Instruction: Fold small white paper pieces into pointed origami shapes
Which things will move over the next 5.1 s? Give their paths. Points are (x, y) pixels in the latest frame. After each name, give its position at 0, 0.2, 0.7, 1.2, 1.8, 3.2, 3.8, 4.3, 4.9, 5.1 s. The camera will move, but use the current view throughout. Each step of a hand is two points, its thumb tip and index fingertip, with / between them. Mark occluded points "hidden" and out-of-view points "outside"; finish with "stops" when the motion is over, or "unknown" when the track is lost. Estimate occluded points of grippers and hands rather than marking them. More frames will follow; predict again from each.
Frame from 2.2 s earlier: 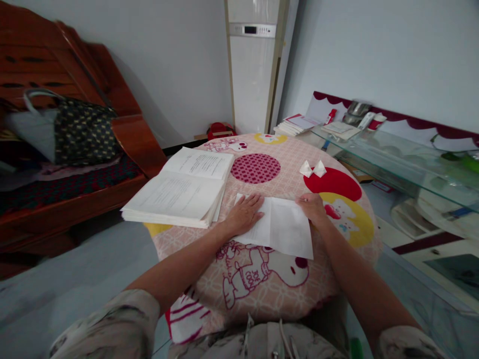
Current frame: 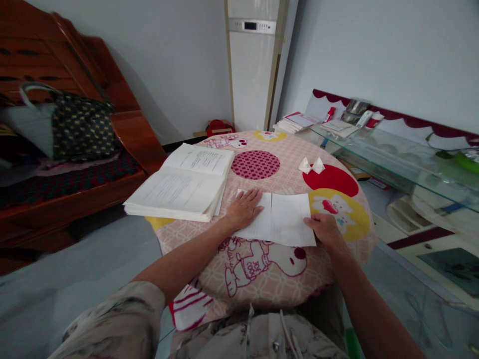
white paper piece: (291, 219) (292, 220) (292, 220) (302, 216) (301, 216) (272, 211) (277, 214) (275, 211) (271, 209) (270, 209)
white paper piece: (256, 218) (256, 219) (256, 218) (256, 218) (255, 205) (248, 180) stops
left hand: (261, 207)/(262, 195) (261, 207)/(261, 195) (261, 207)/(260, 194) (260, 207)/(260, 194) (245, 186)/(248, 184) (253, 214)/(259, 213) (262, 232)/(268, 233) (262, 215)/(255, 222) (256, 207)/(255, 213) (256, 207)/(254, 213)
right hand: (305, 220)/(306, 225) (307, 221)/(308, 226) (305, 230)/(306, 229) (312, 230)/(312, 225) (312, 228)/(311, 223) (287, 221)/(278, 221) (292, 223)/(281, 223) (291, 216)/(289, 220) (286, 205)/(288, 211) (287, 205)/(288, 211)

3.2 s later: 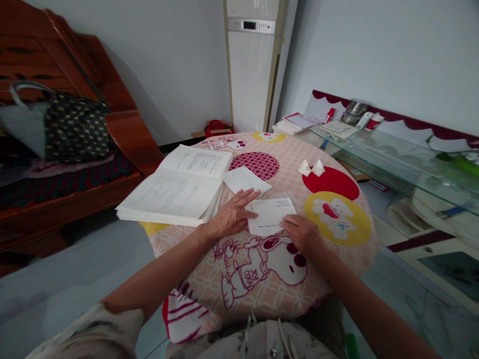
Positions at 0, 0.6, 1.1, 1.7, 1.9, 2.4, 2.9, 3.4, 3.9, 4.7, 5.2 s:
left hand: (251, 219)/(258, 218) (261, 238)/(267, 239) (260, 220)/(254, 227) (255, 212)/(253, 217) (254, 211)/(253, 217) (253, 211)/(252, 218) (253, 210)/(252, 218) (253, 209)/(249, 212) (257, 213)/(265, 216) (256, 221)/(272, 217) (259, 225)/(275, 222)
right hand: (287, 226)/(278, 226) (292, 229)/(280, 228) (291, 221)/(289, 225) (286, 209)/(287, 215) (286, 209)/(288, 215) (285, 207)/(288, 213) (285, 207)/(288, 212) (285, 207)/(288, 211) (285, 207)/(289, 212) (284, 207)/(287, 211) (292, 202)/(291, 206)

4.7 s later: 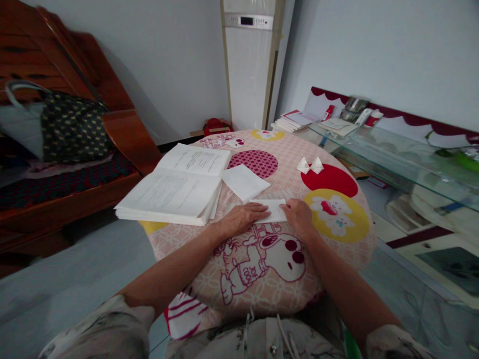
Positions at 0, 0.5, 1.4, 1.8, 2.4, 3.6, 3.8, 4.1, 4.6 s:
white paper piece: (271, 209) (272, 210) (269, 211) (272, 211) (268, 210) (269, 211) (268, 210) (268, 200) (264, 225)
left hand: (254, 219)/(270, 214) (257, 223)/(274, 219) (258, 226)/(272, 225) (258, 225)/(273, 225) (248, 228)/(264, 227) (260, 211)/(262, 197) (256, 208)/(262, 194) (257, 196)/(256, 182) (264, 211)/(264, 195)
right hand: (283, 205)/(286, 209) (290, 200)/(289, 204) (285, 220)/(280, 223) (296, 219)/(294, 220) (276, 218)/(272, 219) (286, 207)/(282, 196) (286, 208)/(282, 196) (284, 201)/(283, 198) (275, 209)/(273, 211)

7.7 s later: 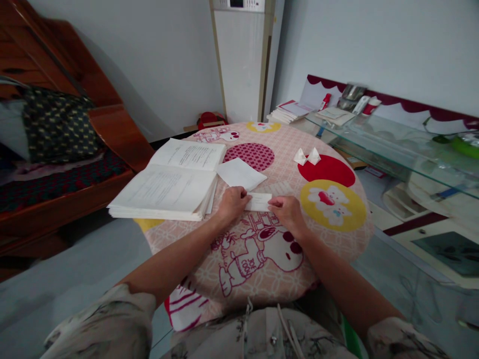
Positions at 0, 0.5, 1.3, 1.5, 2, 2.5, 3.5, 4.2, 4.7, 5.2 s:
left hand: (248, 196)/(247, 201) (248, 199)/(247, 189) (248, 200)/(247, 190) (247, 199)/(247, 190) (248, 198)/(248, 190) (247, 198)/(247, 190) (249, 214)/(264, 213) (249, 215)/(265, 213) (245, 215)/(258, 216) (234, 198)/(242, 199)

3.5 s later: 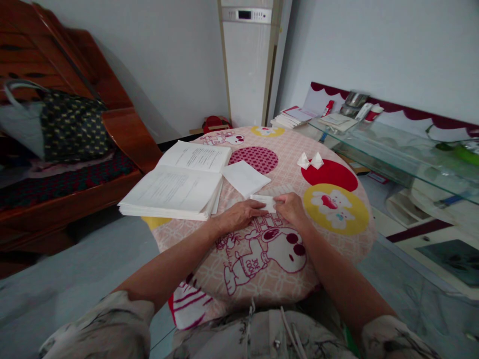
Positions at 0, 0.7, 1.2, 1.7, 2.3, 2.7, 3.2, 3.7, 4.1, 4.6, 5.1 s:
white paper piece: (265, 203) (265, 203) (259, 201) (262, 202) (269, 182) (273, 174) (261, 173) (264, 176) (268, 177) (263, 181) (264, 181)
white paper piece: (246, 178) (246, 178) (246, 178) (246, 178) (244, 176) (230, 167) (231, 171) stops
left hand: (253, 216)/(268, 215) (254, 217)/(269, 215) (249, 217)/(262, 218) (239, 199)/(247, 200) (238, 185)/(242, 174) (219, 169)/(223, 159) (265, 178)/(259, 185) (267, 189)/(264, 192) (259, 183)/(255, 186) (256, 170)/(259, 179) (253, 170)/(259, 179)
right hand: (276, 206)/(272, 199) (280, 205)/(274, 198) (269, 210)/(264, 205) (271, 210)/(270, 199) (277, 184)/(281, 186) (281, 178)/(285, 182) (264, 186)/(266, 192) (268, 190)/(269, 194) (274, 189)/(276, 193) (269, 191)/(274, 198) (262, 196)/(269, 196)

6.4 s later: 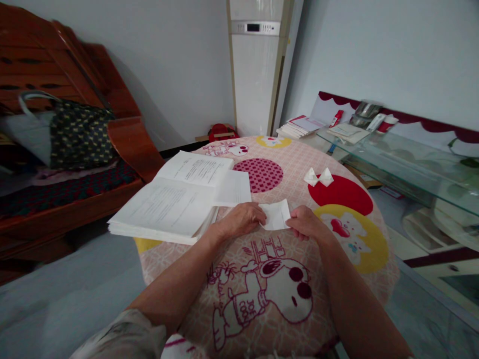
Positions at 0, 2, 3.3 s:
left hand: (256, 222)/(264, 229) (265, 214)/(265, 214) (264, 213)/(264, 213)
right hand: (288, 227)/(292, 231) (278, 239)/(286, 246) (273, 237)/(273, 243)

